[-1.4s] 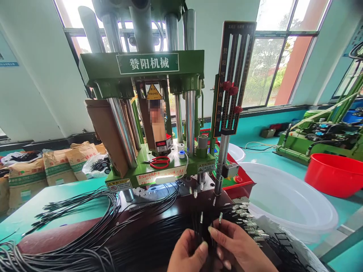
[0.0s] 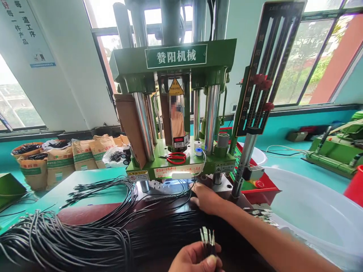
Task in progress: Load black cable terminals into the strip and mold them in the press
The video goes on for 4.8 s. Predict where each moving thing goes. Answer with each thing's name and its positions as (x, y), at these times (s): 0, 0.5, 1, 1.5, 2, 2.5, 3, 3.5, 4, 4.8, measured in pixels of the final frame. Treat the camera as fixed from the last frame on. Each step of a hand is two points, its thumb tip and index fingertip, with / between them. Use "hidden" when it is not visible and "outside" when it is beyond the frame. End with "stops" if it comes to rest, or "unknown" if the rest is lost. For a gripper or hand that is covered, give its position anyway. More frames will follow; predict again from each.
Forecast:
bunch of black cables with metal terminals: hidden (203, 243) (207, 245) (207, 244) (208, 243) (197, 240) (208, 245) (211, 245) (209, 243) (206, 238)
slotted metal strip: (176, 195) (195, 199) (226, 220) (219, 215) (219, 218) (223, 223) (222, 223) (221, 221) (218, 221) (221, 221)
right hand: (193, 197)/(190, 190) (213, 206)/(205, 200) (240, 233)/(226, 229) (226, 224)/(214, 220) (227, 228)/(215, 219) (231, 231)/(220, 221) (230, 232)/(217, 226) (231, 232)/(217, 224) (231, 234)/(216, 223) (234, 236)/(221, 224)

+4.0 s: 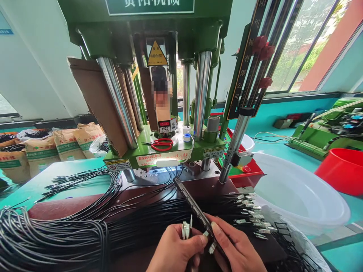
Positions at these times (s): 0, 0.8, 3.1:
bunch of black cables with metal terminals: (189, 234) (187, 230) (200, 236)
left hand: (209, 236)/(203, 247) (201, 229)/(197, 229) (198, 227)/(193, 233)
right hand: (212, 224)/(199, 212) (215, 225)/(204, 213) (215, 231)/(202, 223)

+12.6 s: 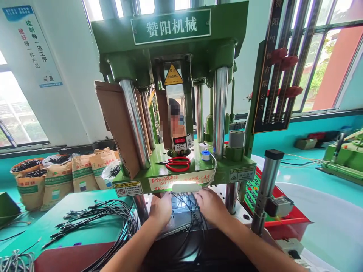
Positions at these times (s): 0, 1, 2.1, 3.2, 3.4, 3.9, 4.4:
bunch of black cables with metal terminals: (190, 212) (182, 221) (181, 225) (190, 212) (192, 213) (194, 218) (194, 219)
left hand: (171, 196)/(173, 192) (168, 212)/(175, 195) (173, 211)/(179, 195) (174, 207)/(183, 194) (184, 200)/(189, 196) (193, 199)/(196, 192) (192, 200)/(195, 193)
right hand: (195, 193)/(193, 195) (182, 203)/(180, 207) (182, 205)/(179, 204) (197, 202)/(194, 196) (197, 200)/(194, 195) (197, 196)/(194, 193) (195, 195)/(193, 195)

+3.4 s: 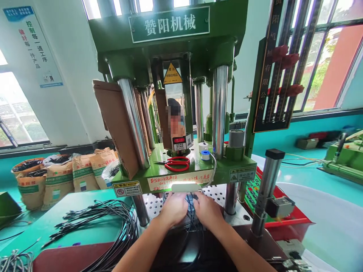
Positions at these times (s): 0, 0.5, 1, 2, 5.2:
bunch of black cables with metal terminals: (192, 213) (193, 218) (193, 219) (187, 224) (195, 223)
left hand: (184, 201)/(188, 196) (192, 199)/(195, 192) (191, 200)/(194, 193) (183, 202)/(182, 192) unknown
right hand: (196, 200)/(193, 195) (196, 196)/(193, 193) (194, 195)/(192, 195) (187, 199)/(185, 193) unknown

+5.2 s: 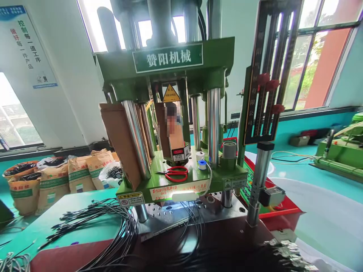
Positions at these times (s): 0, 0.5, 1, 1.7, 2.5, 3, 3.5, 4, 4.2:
bunch of black cables with metal terminals: (194, 218) (194, 218) (194, 222) (183, 229) (186, 224) stops
small bunch of black cables: hidden hidden hidden hidden (182, 262) (181, 255) (181, 257) (180, 255) (178, 255)

